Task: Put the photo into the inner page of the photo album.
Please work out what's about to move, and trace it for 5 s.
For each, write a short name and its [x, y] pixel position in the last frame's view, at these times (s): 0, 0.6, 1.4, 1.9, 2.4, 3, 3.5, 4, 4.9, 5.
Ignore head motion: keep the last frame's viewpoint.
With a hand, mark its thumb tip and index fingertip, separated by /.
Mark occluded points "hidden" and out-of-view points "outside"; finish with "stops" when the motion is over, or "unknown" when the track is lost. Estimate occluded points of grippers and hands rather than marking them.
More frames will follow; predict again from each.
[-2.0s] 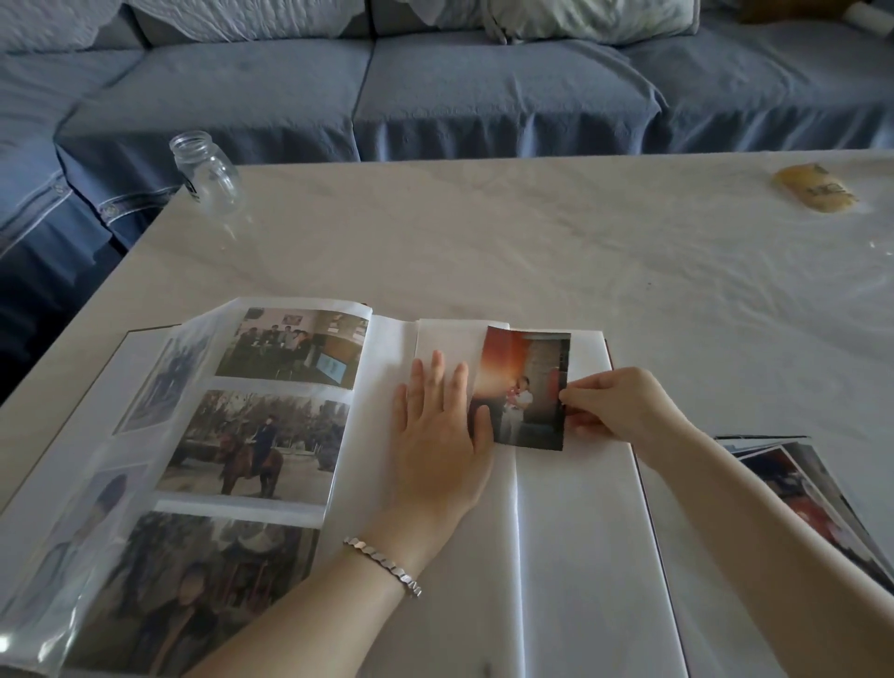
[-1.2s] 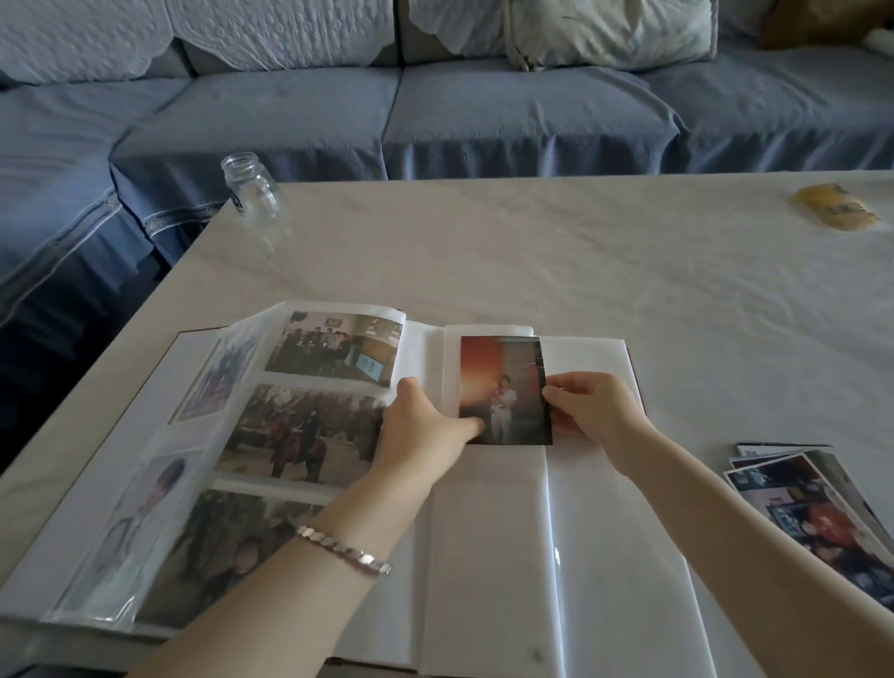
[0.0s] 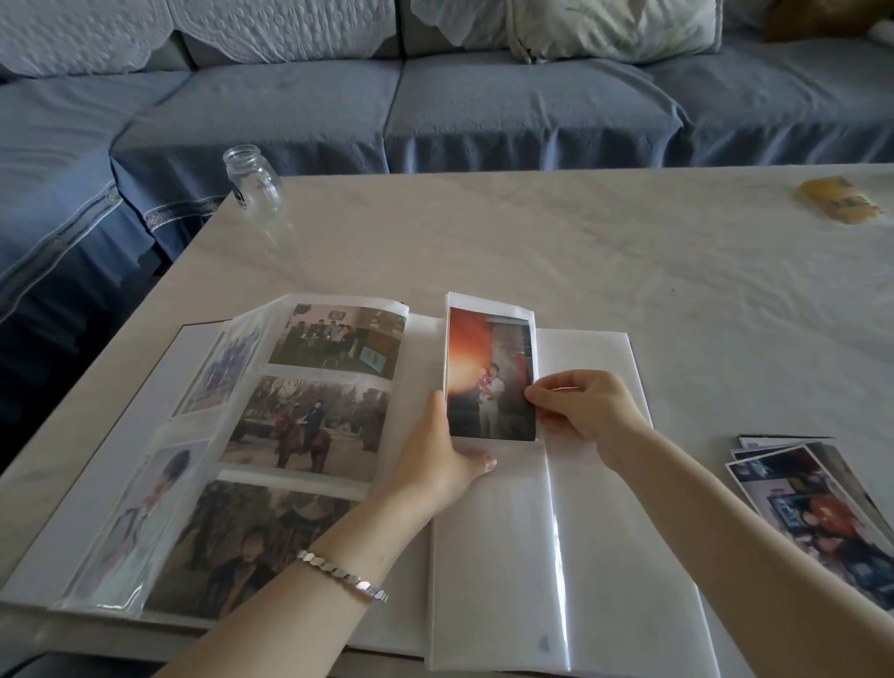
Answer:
photo album with plastic sleeve pages: [388, 482] [376, 465] stops
photo of seated person in red sweater: [814, 520] [799, 541] [680, 459] [620, 533] [650, 358] [585, 362] [549, 363] [515, 361] [470, 362] [470, 362]
left hand: [500, 445]/[467, 390] [690, 455]/[625, 385] [660, 423]/[662, 445] [608, 458]/[612, 450] [500, 417]/[480, 397] [499, 419]/[481, 393] [506, 414]/[486, 373] [479, 433]/[441, 402] stops
right hand: [522, 392]/[532, 392] [755, 464]/[740, 449] [714, 500]/[680, 463] [612, 463]/[602, 407] [685, 370]/[702, 351] [615, 386]/[607, 381] [574, 383]/[566, 378] [566, 366]/[560, 371] [516, 359]/[526, 360] [520, 360]/[526, 361]

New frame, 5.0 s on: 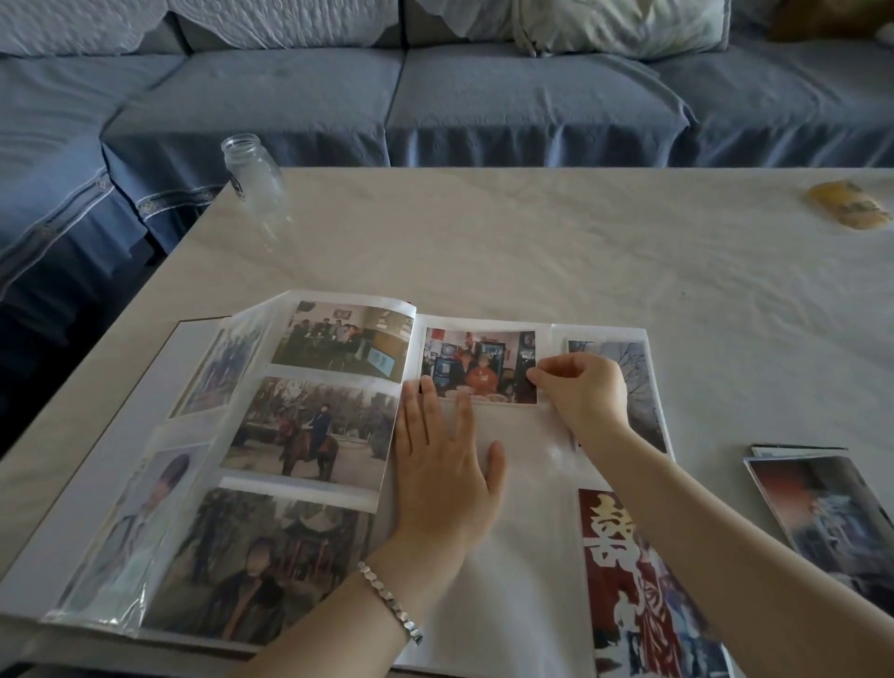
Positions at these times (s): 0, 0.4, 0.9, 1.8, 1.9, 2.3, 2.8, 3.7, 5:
group photo with orange glare: [828, 520] [828, 520] [828, 520] [694, 433] [664, 450] [643, 493] [682, 440] [607, 486] [473, 466]
left hand: [488, 439]/[451, 403] [488, 439]/[457, 406] [534, 399]/[508, 348] [651, 428]/[646, 454] [665, 431]/[676, 468] [575, 421]/[622, 425] [525, 449]/[496, 381] [534, 512]/[482, 409] [407, 389]/[434, 362]
right hand: [530, 365]/[536, 366] [530, 364]/[535, 363] [649, 419]/[648, 410] [743, 491]/[712, 456] [691, 497]/[659, 461] [615, 484]/[613, 416] [716, 434]/[722, 421] [629, 482]/[635, 481] [544, 451]/[529, 465]

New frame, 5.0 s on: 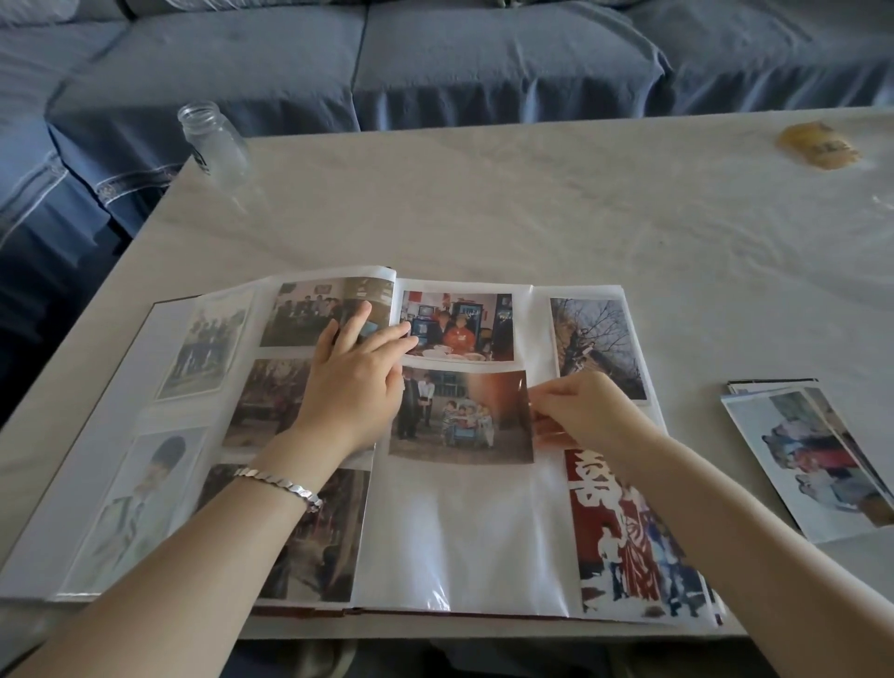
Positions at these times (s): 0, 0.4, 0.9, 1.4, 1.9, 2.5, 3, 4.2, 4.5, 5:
pale family photo with red dress: [810, 461] [810, 461] [810, 461] [810, 461] [810, 461] [754, 412] [592, 500] [663, 466] [623, 516] [618, 542]
left hand: [394, 352]/[419, 324] [397, 350]/[418, 325] [402, 352]/[420, 327] [471, 397]/[455, 337] [580, 432]/[546, 361] [614, 390]/[611, 392] [590, 439]/[577, 445] [487, 447]/[472, 398] [491, 442]/[478, 382] [481, 441]/[479, 382]
right hand: [532, 402]/[518, 416] [517, 401]/[533, 407] [518, 399]/[529, 404] [541, 398]/[549, 384] [712, 446]/[746, 403] [730, 416]/[717, 400] [587, 445]/[591, 385] [701, 475]/[709, 460] [658, 497]/[677, 508] [647, 521]/[654, 517]

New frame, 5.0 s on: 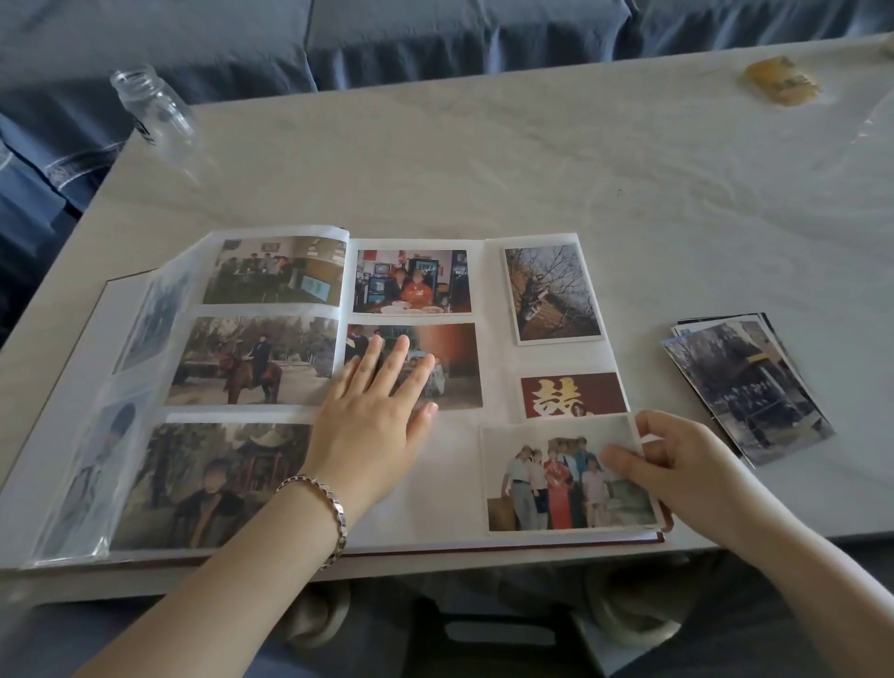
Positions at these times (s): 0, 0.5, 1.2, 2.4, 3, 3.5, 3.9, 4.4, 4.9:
pale family photo with red dress: [567, 474] [510, 476] [426, 480] [408, 477] [406, 477] [394, 479] [449, 493] stops
left hand: [434, 391]/[433, 335] [417, 374]/[431, 342] [381, 357]/[410, 332] [379, 354]/[409, 329] [379, 355]/[409, 330] [379, 356]/[410, 329] [483, 435]/[455, 363] [589, 334]/[533, 314] [521, 326]/[507, 309]
right hand: [594, 453]/[601, 450] [545, 437]/[544, 444] [496, 442]/[487, 447] [484, 443]/[489, 452] [480, 449]/[488, 462] [482, 455]/[498, 459] [554, 415]/[565, 389] [589, 365]/[580, 353] [589, 384]/[592, 392]

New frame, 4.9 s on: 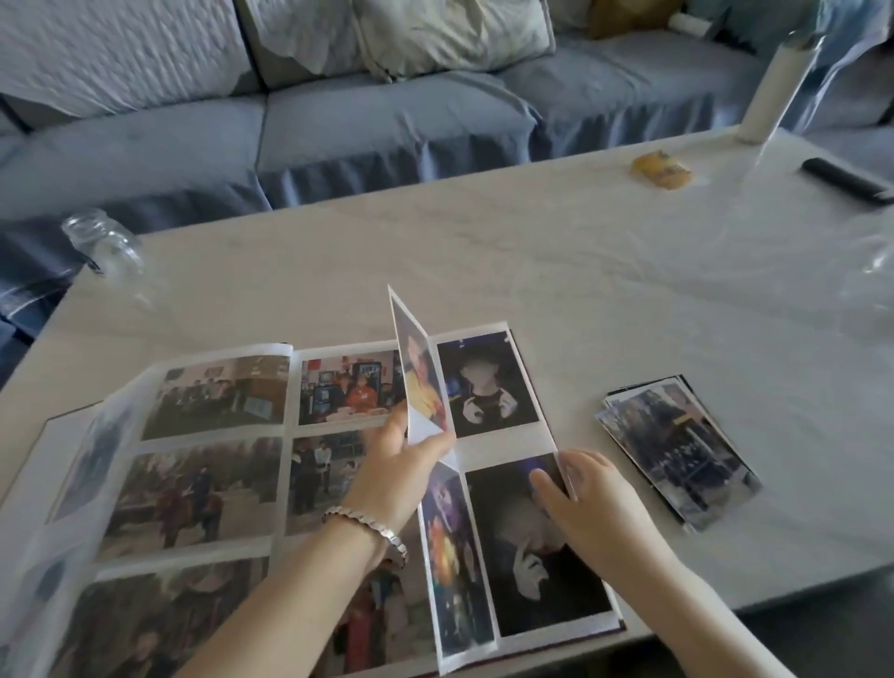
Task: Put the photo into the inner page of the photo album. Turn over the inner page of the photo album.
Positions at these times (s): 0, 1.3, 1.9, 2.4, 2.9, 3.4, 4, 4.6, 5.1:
dark photo of group under trees: [680, 453] [680, 453] [657, 429] [514, 438] [502, 472] [517, 471] [479, 543] [426, 566] [383, 576]
left hand: [453, 423]/[441, 405] [373, 458]/[344, 409] [491, 452]/[510, 438] [489, 450]/[499, 463] [430, 482]/[383, 416] [432, 514]/[393, 484] [422, 513]/[392, 481] [416, 506]/[401, 450] [305, 510]/[372, 447]
right hand: [528, 467]/[534, 474] [604, 460]/[630, 399] [649, 455]/[654, 469] [504, 492]/[501, 482] [529, 460]/[530, 460] [540, 469]/[540, 469] [503, 533]/[498, 525] [455, 534]/[451, 554] [447, 554]/[436, 562]

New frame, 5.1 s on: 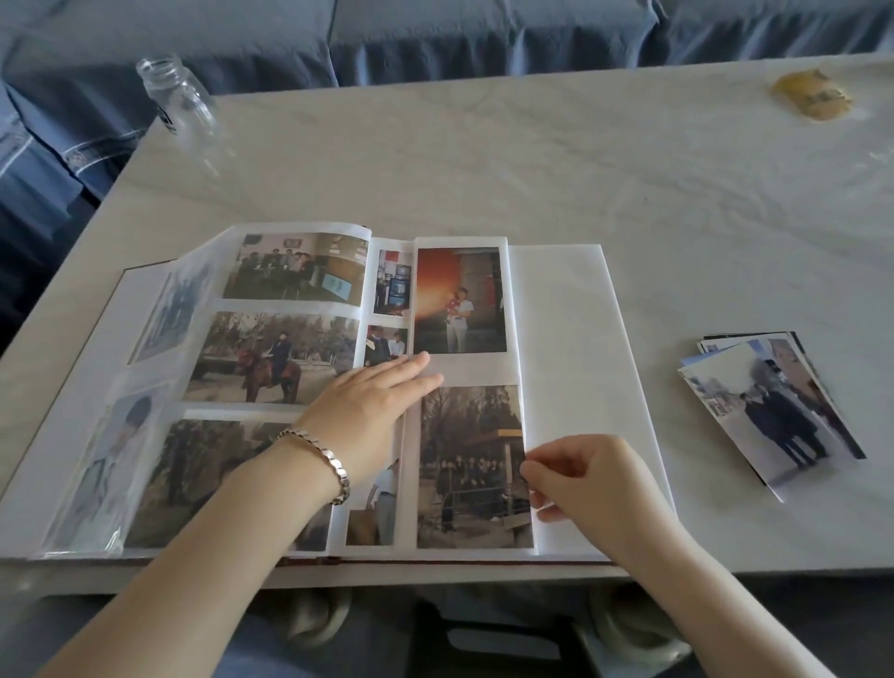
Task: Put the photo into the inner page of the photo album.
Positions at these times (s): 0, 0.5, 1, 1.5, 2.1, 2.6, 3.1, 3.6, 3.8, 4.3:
dark photo of group under trees: [474, 467] [462, 467] [457, 468] [418, 470] stops
photo of people in dark coats: [768, 417] [768, 417] [768, 417] [768, 417] [743, 404] [574, 343] [472, 306] stops
left hand: [378, 397]/[451, 348] [384, 398]/[450, 347] [384, 397]/[451, 348] [554, 384]/[537, 310] [509, 371]/[497, 317] [535, 317]/[526, 352] [423, 287]/[430, 309] [421, 280]/[407, 264] [422, 280]/[409, 263] [425, 277]/[416, 264]
right hand: [518, 463]/[511, 467] [491, 444]/[500, 451] [503, 442]/[508, 456] [696, 414]/[695, 388] [785, 398]/[783, 409] [593, 375]/[579, 368] [540, 320]/[587, 270] [553, 314]/[544, 283] [524, 336]/[515, 320] [533, 332]/[529, 317]

